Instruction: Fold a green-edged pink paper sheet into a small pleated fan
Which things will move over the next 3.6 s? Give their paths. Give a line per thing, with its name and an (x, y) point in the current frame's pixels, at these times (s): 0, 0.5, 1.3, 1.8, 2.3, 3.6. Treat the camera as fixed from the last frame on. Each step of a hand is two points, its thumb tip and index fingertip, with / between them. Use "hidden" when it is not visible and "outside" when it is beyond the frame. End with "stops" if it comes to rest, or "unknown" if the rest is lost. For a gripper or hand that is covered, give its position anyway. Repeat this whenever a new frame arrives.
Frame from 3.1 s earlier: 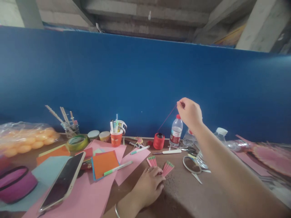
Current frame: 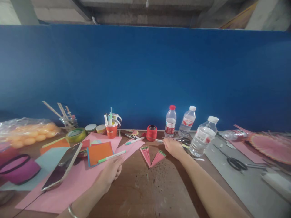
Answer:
white craft knife: (161, 141) (154, 142) (156, 143) (159, 138) (167, 134) (170, 147)
thin red thread: hidden hidden (140, 130) (147, 128) hidden hidden
left hand: (126, 157)/(119, 166) (126, 156)/(119, 166) (134, 124)/(135, 123) (139, 123)/(136, 132) (144, 136)/(136, 147) (119, 134)/(115, 139)
right hand: (164, 144)/(164, 141) (161, 146)/(152, 139) (163, 146)/(155, 141) (165, 141)/(160, 134) (171, 139)/(168, 136) (181, 136)/(181, 140)

